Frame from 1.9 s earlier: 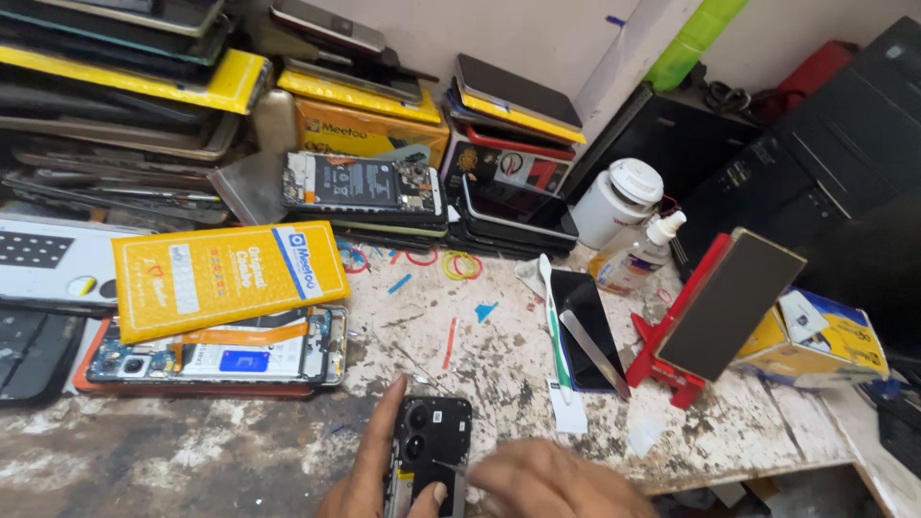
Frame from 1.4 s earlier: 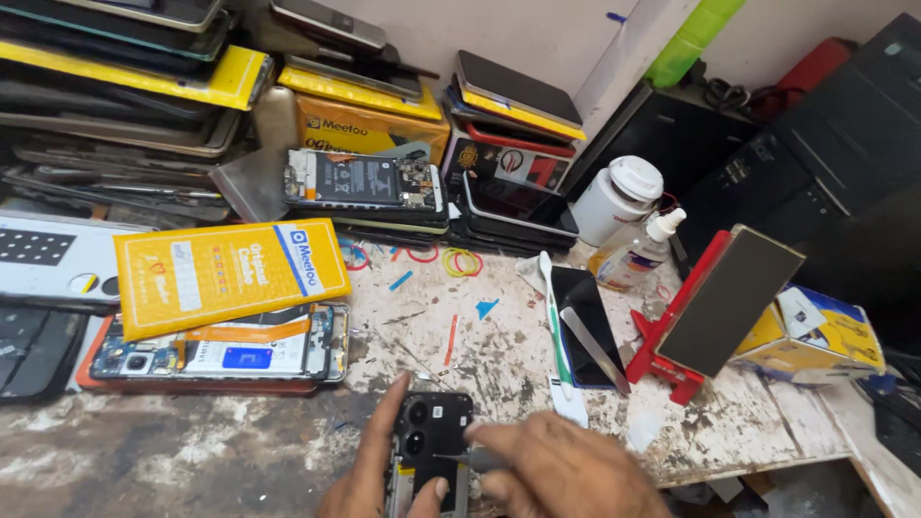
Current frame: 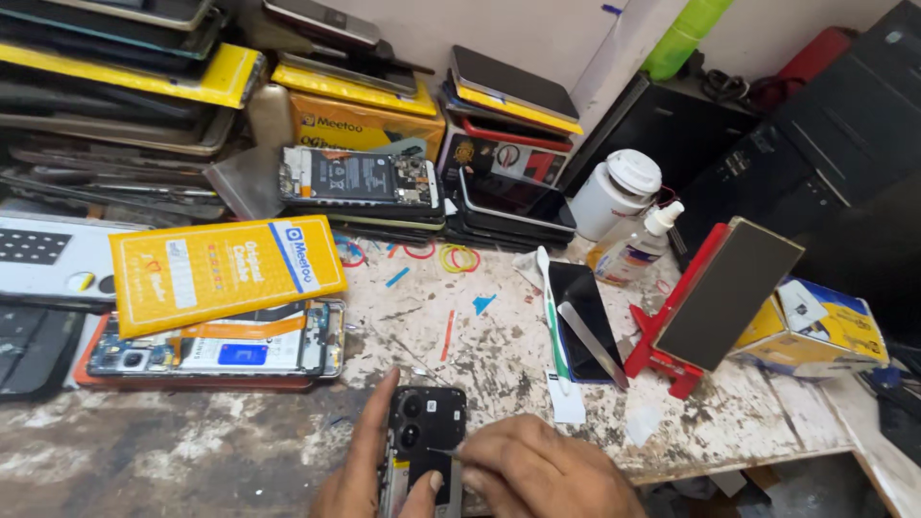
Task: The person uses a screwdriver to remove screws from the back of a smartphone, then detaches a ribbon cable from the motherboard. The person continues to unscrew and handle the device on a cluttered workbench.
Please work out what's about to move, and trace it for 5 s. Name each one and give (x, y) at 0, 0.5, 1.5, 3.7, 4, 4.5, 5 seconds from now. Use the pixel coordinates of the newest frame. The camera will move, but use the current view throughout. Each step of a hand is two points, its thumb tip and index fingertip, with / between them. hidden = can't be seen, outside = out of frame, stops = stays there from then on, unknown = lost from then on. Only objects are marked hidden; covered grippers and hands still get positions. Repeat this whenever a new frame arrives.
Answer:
black smartphone with exposed back: (423, 463) (413, 458) (257, 442) (235, 443) (279, 436) (271, 456) (241, 448)
silver precision screwdriver: (475, 459) (569, 421) (515, 359) (495, 363) stops
left hand: (429, 476)/(382, 370) (417, 460)/(355, 357) (255, 472)/(258, 392) (92, 430)/(261, 349) (251, 446)/(313, 368) (282, 474)/(290, 375) (247, 456)/(237, 360)
right hand: (481, 478)/(474, 446) (563, 433)/(567, 416) (511, 393)/(503, 364) (401, 475)/(392, 464) (406, 453)/(401, 439) (417, 450)/(419, 425) (421, 502)/(402, 474)

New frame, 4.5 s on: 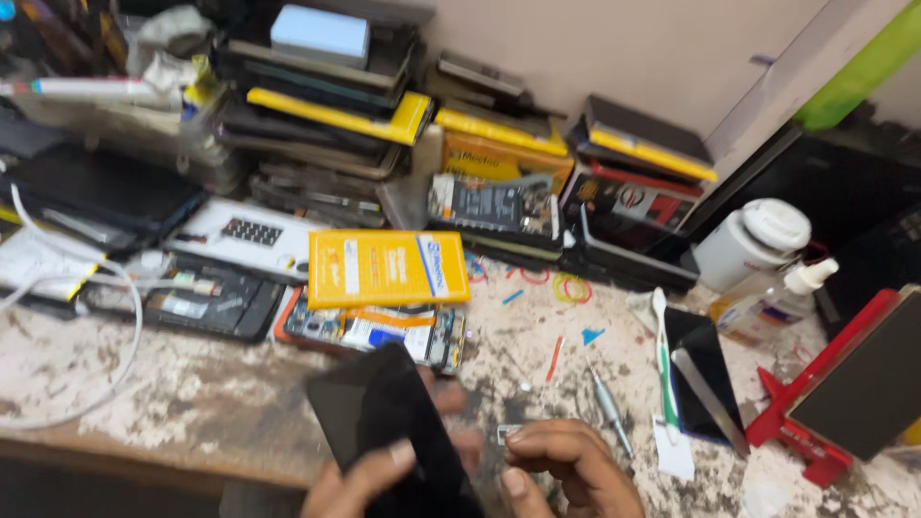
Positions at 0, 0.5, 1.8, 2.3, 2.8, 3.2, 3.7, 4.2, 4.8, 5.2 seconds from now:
black smartphone with exposed back: (394, 439) (369, 427) (355, 434) (365, 425) (259, 410) (175, 429) (200, 423) (220, 421) (188, 479) hidden
white phone back cover: (245, 239) (245, 239) (245, 239) (245, 239) (245, 239) (245, 239) (214, 224) (228, 227) (160, 222) (350, 362)
left hand: (403, 455)/(415, 373) (379, 432)/(377, 351) (380, 441)/(363, 360) (395, 440)/(378, 361) (241, 424)/(277, 344) (120, 460)/(227, 353) (174, 434)/(250, 350) (207, 430)/(269, 355) (169, 483)/(220, 397) (248, 479)/(290, 406)
right hand: (516, 469)/(521, 446) outside/(495, 492) (507, 507)/(489, 475) unknown

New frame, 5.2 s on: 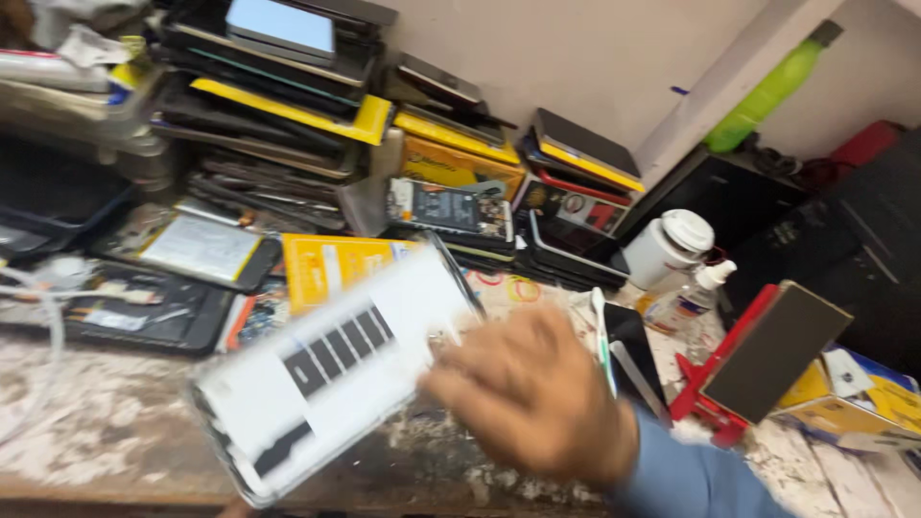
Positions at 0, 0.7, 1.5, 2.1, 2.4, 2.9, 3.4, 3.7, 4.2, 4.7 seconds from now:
white phone back cover: (335, 368) (411, 484) (434, 485) (440, 497) (436, 497) (440, 485) (443, 475) (443, 475) (446, 478) (448, 490)
orange ribbon cable: hidden hidden outside outside outside outside (466, 517) outside outside outside
left hand: (198, 503)/(240, 420) (346, 517)/(380, 477) outside/(389, 490) outside/(402, 505) outside/(393, 506) (383, 516)/(407, 495) (384, 516)/(402, 484) (383, 513)/(402, 485) (385, 515)/(399, 489) outside/(394, 503)
right hand: (459, 390)/(436, 373) (500, 502)/(514, 490) outside/(523, 507) outside outside outside outside/(485, 511) outside/(483, 511) outside/(491, 512) outside/(491, 517)

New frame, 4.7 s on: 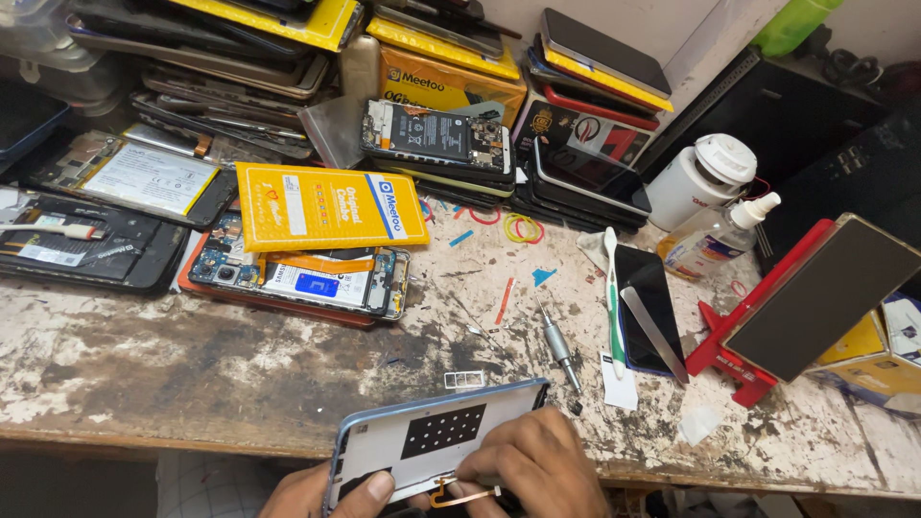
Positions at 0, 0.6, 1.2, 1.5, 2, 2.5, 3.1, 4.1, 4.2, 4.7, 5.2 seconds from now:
black smartphone with exposed back: (352, 494) (292, 480) (281, 473) (288, 466) (310, 453) (306, 443) (291, 450) (397, 402) (399, 398) (406, 422) (409, 432)
silver precision screwdriver: (555, 342) (555, 342) (555, 342) (555, 342) (555, 342) (555, 342) (555, 342) (578, 334) (587, 338) (609, 399) (515, 421)
white phone back cover: (439, 439) (423, 401) (411, 390) (422, 385) (445, 390) (442, 383) (437, 379) (479, 372) stops
orange ribbon cable: (460, 498) (433, 461) (438, 456) (446, 451) hidden hidden hidden (549, 383) stops
left hand: (376, 475)/(388, 448) (336, 433)/(393, 471) (323, 456)/(363, 418) (318, 431)/(356, 397) (326, 425)/(371, 392) (344, 466)/(373, 395) (311, 463)/(332, 376) (357, 344)/(458, 343) (359, 333)/(464, 333) (359, 330)/(466, 334) (365, 340)/(472, 349)
right hand: (457, 488)/(475, 470) (464, 460)/(462, 441) (457, 456)/(446, 424) (462, 451)/(455, 417) (452, 447)/(464, 429) (455, 430)/(468, 421) (483, 413)/(489, 404) (569, 342)/(584, 328) (581, 349)/(594, 330) (620, 404)/(631, 384) (522, 438)/(538, 414)

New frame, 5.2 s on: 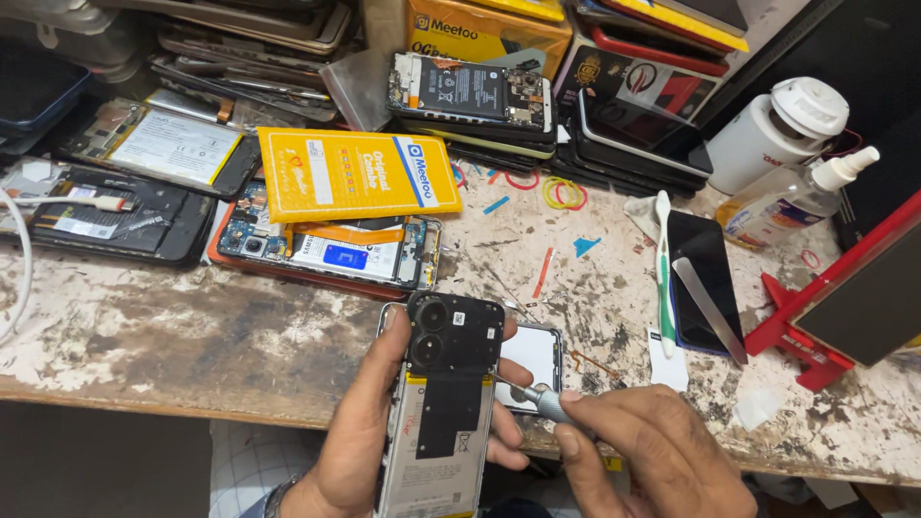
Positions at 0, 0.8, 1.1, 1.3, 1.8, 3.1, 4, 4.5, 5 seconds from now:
black smartphone with exposed back: (440, 411) (447, 416) (436, 407) (436, 407) (429, 432) (427, 423) stops
silver precision screwdriver: (555, 407) (557, 397) (545, 392) (547, 385) (558, 387) (558, 412) (542, 416) (537, 420) (547, 416)
left hand: (394, 315)/(507, 325) (402, 323)/(504, 334) (395, 316)/(499, 323) (394, 319)/(498, 327) (372, 350)/(481, 356) (371, 338)/(478, 340) (382, 342)/(486, 350) (383, 345)/(487, 353) (375, 336)/(487, 349)
right hand: (562, 422)/(580, 398) (565, 434)/(574, 379) (565, 418)/(580, 375) (561, 416)/(578, 371) (565, 409)/(570, 384) (564, 421)/(574, 403) (542, 425)/(552, 395) (536, 439)/(549, 402) (545, 434)/(558, 407)

